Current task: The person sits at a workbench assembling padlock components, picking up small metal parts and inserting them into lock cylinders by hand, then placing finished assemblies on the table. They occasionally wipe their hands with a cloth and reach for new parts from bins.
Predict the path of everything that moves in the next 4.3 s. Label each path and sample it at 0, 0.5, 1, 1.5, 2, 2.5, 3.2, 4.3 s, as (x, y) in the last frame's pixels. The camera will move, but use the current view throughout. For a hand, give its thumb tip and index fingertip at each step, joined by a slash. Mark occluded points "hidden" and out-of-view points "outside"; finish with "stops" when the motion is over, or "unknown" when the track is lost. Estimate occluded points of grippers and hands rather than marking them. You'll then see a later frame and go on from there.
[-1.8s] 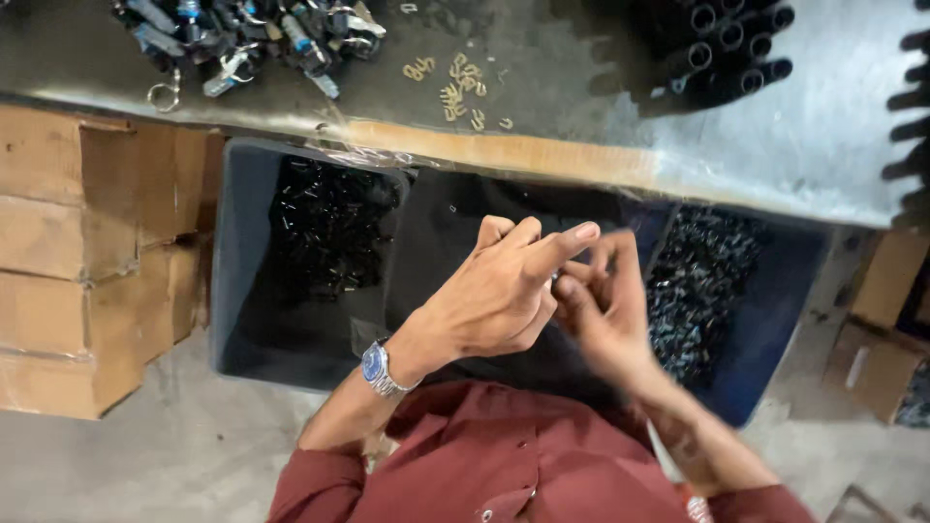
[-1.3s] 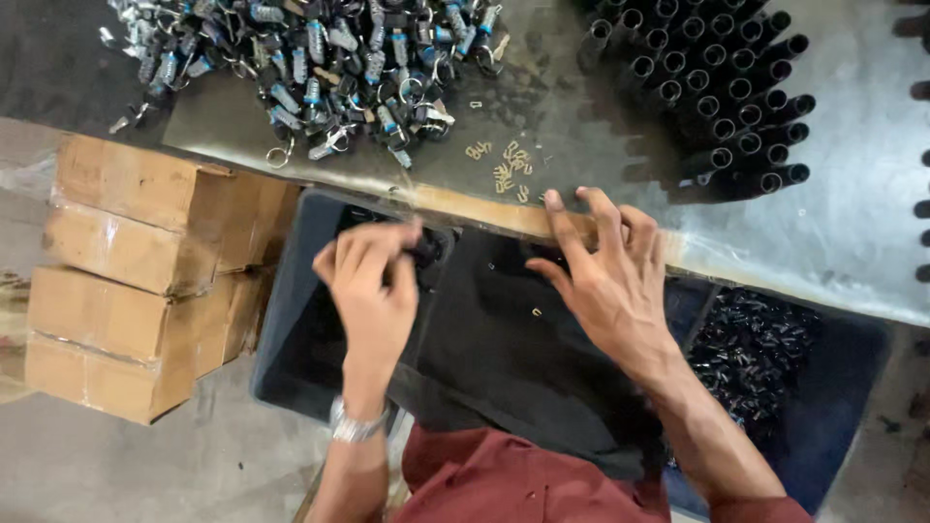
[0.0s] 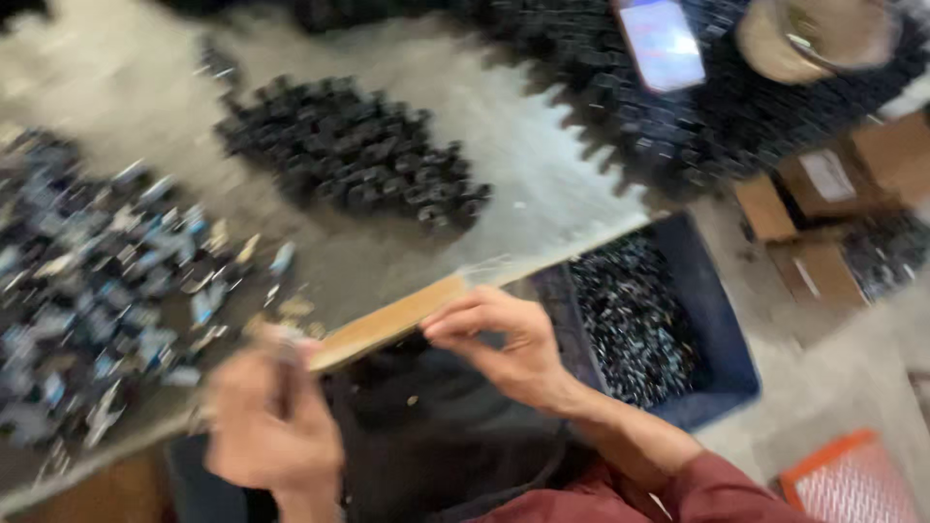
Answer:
silver and blue lock cylinder with key: (288, 356) (424, 350) (449, 334) (524, 281) (460, 340) hidden hidden hidden
silver and blue lock cylinder with key: (282, 260) (282, 260) (282, 260) (282, 260) (282, 260) (282, 260) (282, 260) (269, 401)
black tubular lock housing: hidden (427, 222) (427, 222) (415, 228) (430, 342) hidden hidden hidden
left hand: (291, 341)/(271, 334) (420, 354)/(409, 349) (446, 359)/(442, 337) (430, 230)/(407, 215) (443, 359)/(437, 299) (387, 419)/(381, 402) (245, 348)/(254, 328) (280, 416)/(255, 400)
right hand: (442, 341)/(437, 329) (442, 354)/(443, 342) (461, 340)/(448, 322) (528, 285)/(514, 275) (481, 348)/(479, 336) (526, 287)/(520, 297) outside (334, 371)/(297, 337)

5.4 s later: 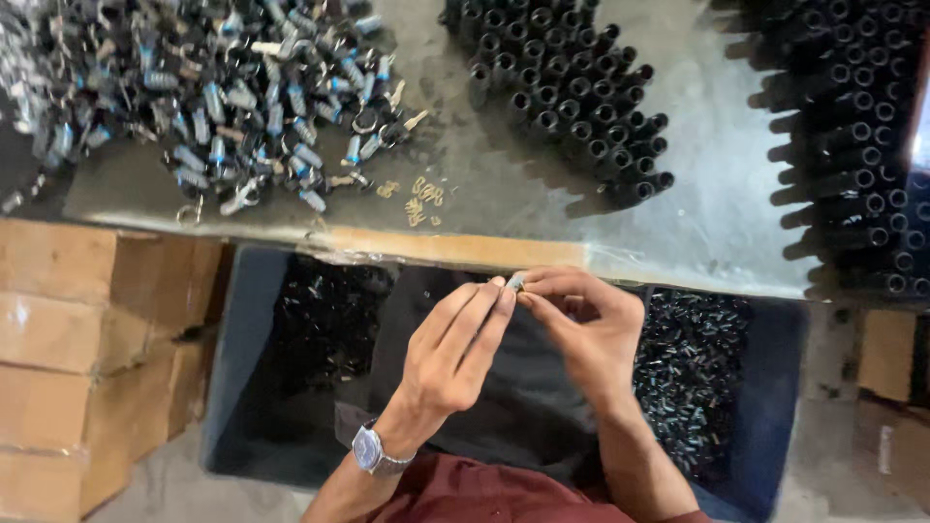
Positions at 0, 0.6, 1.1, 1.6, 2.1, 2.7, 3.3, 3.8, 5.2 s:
silver and blue lock cylinder with key: (514, 283) (570, 264) (527, 270) (491, 261) (458, 253) (484, 262) (454, 257) (487, 273) (594, 276)
black tubular lock housing: (478, 84) (478, 84) (478, 84) (478, 84) (478, 84) (478, 84) (478, 84) (478, 84) (473, 148)
left hand: (499, 312)/(506, 287) (556, 287)/(575, 274) (514, 293)/(514, 276) (513, 274)/(508, 269) (481, 248)/(475, 244) (487, 278)/(469, 254) (459, 273)/(441, 254) (493, 288)/(476, 264) (510, 156)/(504, 127)
right hand: (530, 295)/(535, 284) (571, 276)/(576, 268) (537, 274)/(547, 268) (508, 280)/(521, 268) (518, 254)/(522, 239) (530, 265)/(533, 253) (562, 234)/(552, 222) (547, 288)/(554, 276) (605, 289)/(596, 259)

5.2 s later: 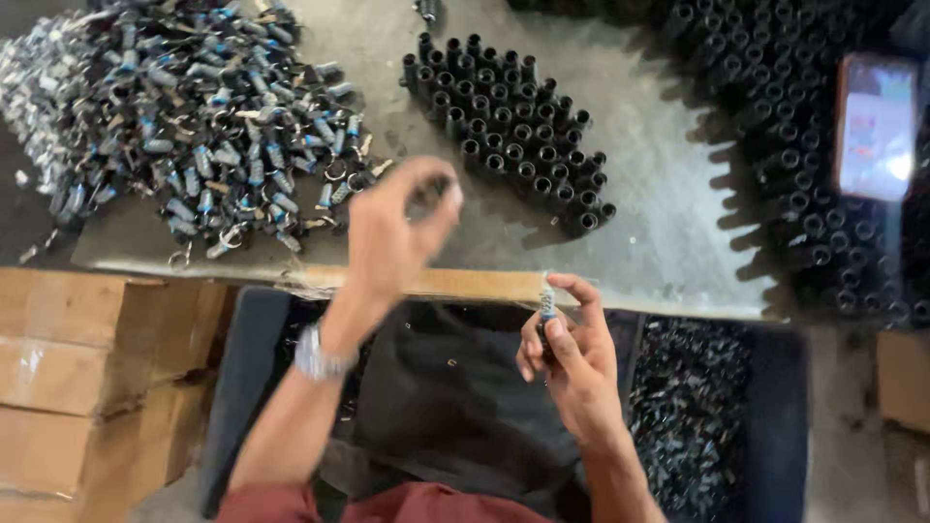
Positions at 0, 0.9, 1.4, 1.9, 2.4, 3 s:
silver and blue lock cylinder with key: (325, 195) (325, 195) (322, 217) (319, 243) (460, 321) (476, 332)
silver and blue lock cylinder with key ring: (341, 192) (341, 192) (350, 190) (348, 224) stops
left hand: (457, 199)/(450, 173) (340, 362)/(354, 334) (347, 204)/(328, 195) (336, 243)/(315, 232) (468, 337)/(451, 309) (473, 357)/(458, 331)
right hand: (556, 319)/(549, 290) (441, 333)/(434, 326) (419, 288)/(414, 237) (475, 310)/(468, 261) (521, 333)/(517, 324) (500, 336)/(503, 327)

